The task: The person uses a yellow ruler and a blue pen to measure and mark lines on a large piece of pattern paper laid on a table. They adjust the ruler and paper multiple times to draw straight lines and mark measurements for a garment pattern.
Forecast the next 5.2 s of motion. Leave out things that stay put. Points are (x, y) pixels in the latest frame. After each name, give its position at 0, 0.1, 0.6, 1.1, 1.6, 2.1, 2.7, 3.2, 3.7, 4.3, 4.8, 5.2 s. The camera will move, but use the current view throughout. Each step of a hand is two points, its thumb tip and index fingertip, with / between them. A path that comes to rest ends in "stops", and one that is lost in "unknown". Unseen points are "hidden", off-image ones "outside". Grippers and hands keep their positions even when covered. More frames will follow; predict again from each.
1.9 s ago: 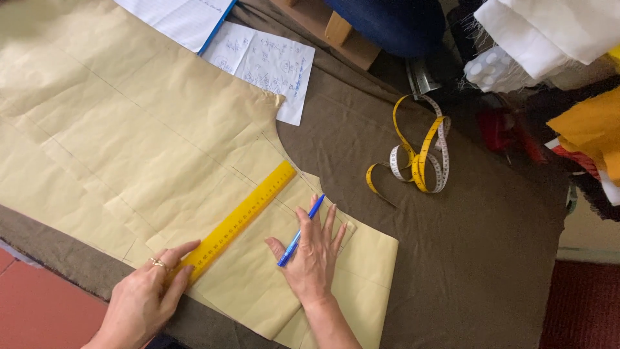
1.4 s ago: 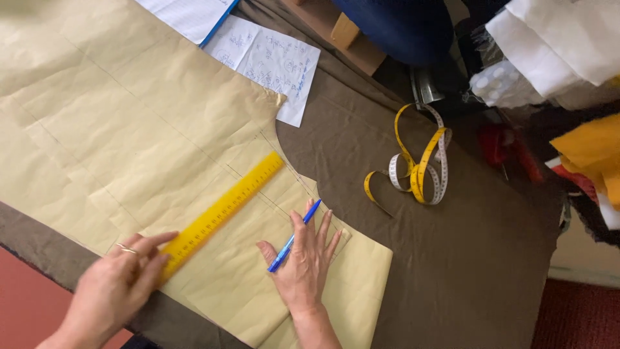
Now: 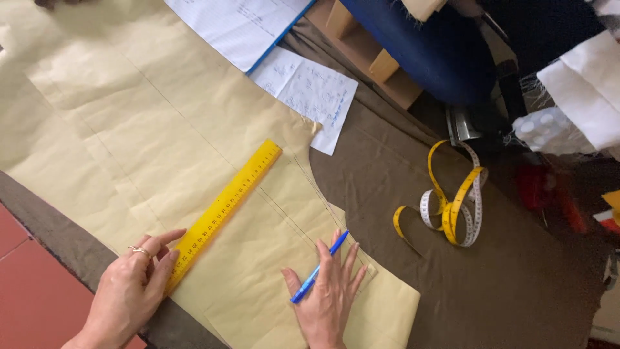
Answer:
yellow ruler: (221, 211) (221, 211) (228, 217) (246, 232) (250, 234) (253, 235) (255, 238) (256, 238) stops
blue pen: (320, 267) (321, 266) (319, 267) (319, 266) (319, 266) (320, 266) (320, 267) (320, 267) (320, 267) (320, 267) (327, 259) (360, 219)
left hand: (173, 254)/(183, 233) (172, 254)/(182, 232) (176, 258)/(187, 238) (191, 270)/(207, 250) (200, 274)/(211, 254) (203, 275)/(215, 253) (206, 277)/(217, 256) (207, 279)/(219, 256) (207, 280)/(218, 257) (210, 280)/(220, 259) stops
right hand: (282, 270)/(320, 242) (282, 270)/(321, 241) (281, 270)/(320, 242) (281, 270)/(320, 242) (280, 269)/(320, 242) (281, 270)/(319, 242) (281, 270)/(319, 242) (282, 272)/(319, 244) (281, 271)/(320, 244) (282, 272)/(320, 243) (297, 263)/(320, 239) (359, 208)/(346, 191)

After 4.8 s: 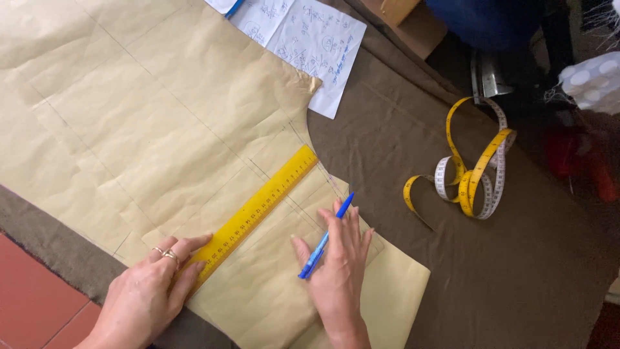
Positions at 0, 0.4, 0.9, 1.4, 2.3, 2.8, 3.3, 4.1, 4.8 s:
yellow ruler: (249, 215) (251, 214) (245, 221) (239, 224) (240, 226) (246, 223) stops
blue pen: (326, 236) (364, 192) (366, 202) (371, 205) (369, 203) (341, 202) stops
left hand: (196, 266)/(207, 237) (196, 265)/(207, 236) (189, 267)/(202, 239) (184, 275)/(187, 252) (182, 279)/(187, 254) (192, 271)/(203, 241) (195, 267)/(208, 240) stops
right hand: (292, 240)/(319, 213) (363, 180)/(348, 159) (343, 183)/(343, 177) (349, 187)/(342, 191) (348, 187)/(341, 187) (318, 192)/(318, 185) (315, 200)/(311, 198) (318, 197)/(313, 195) (317, 195)/(312, 194)

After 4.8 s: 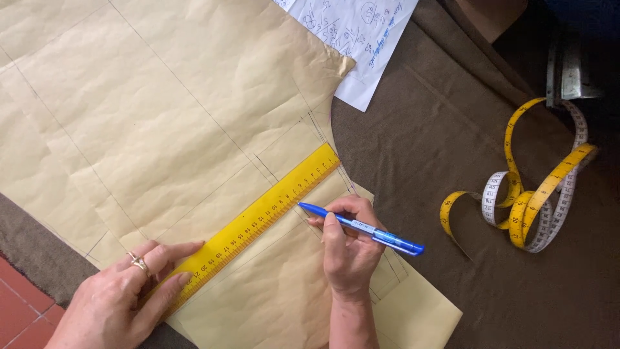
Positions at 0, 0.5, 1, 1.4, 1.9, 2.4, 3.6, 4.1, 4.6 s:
right hand: (331, 214)/(325, 210) (328, 211)/(322, 207) (324, 213)/(320, 212) (324, 216)/(318, 214) (328, 215)/(323, 211) (327, 214)/(322, 211) (316, 219)/(311, 218) (324, 219)/(319, 216) (323, 216)/(318, 215)

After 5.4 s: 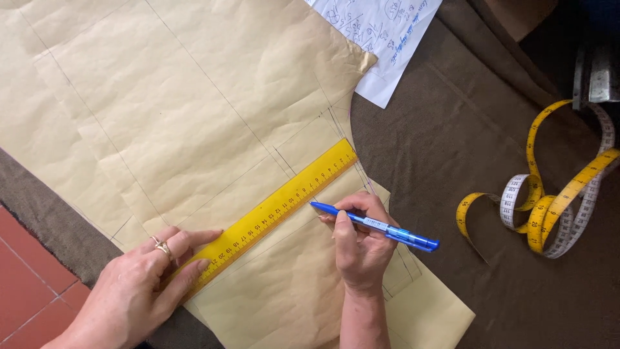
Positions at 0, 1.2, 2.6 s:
yellow ruler: (264, 215) (250, 224) outside
blue pen: (374, 225) (307, 281) outside
left hand: (198, 263)/(219, 234) (187, 271)/(202, 239) outside
right hand: (342, 212)/(336, 208) (287, 266)/(291, 245) outside

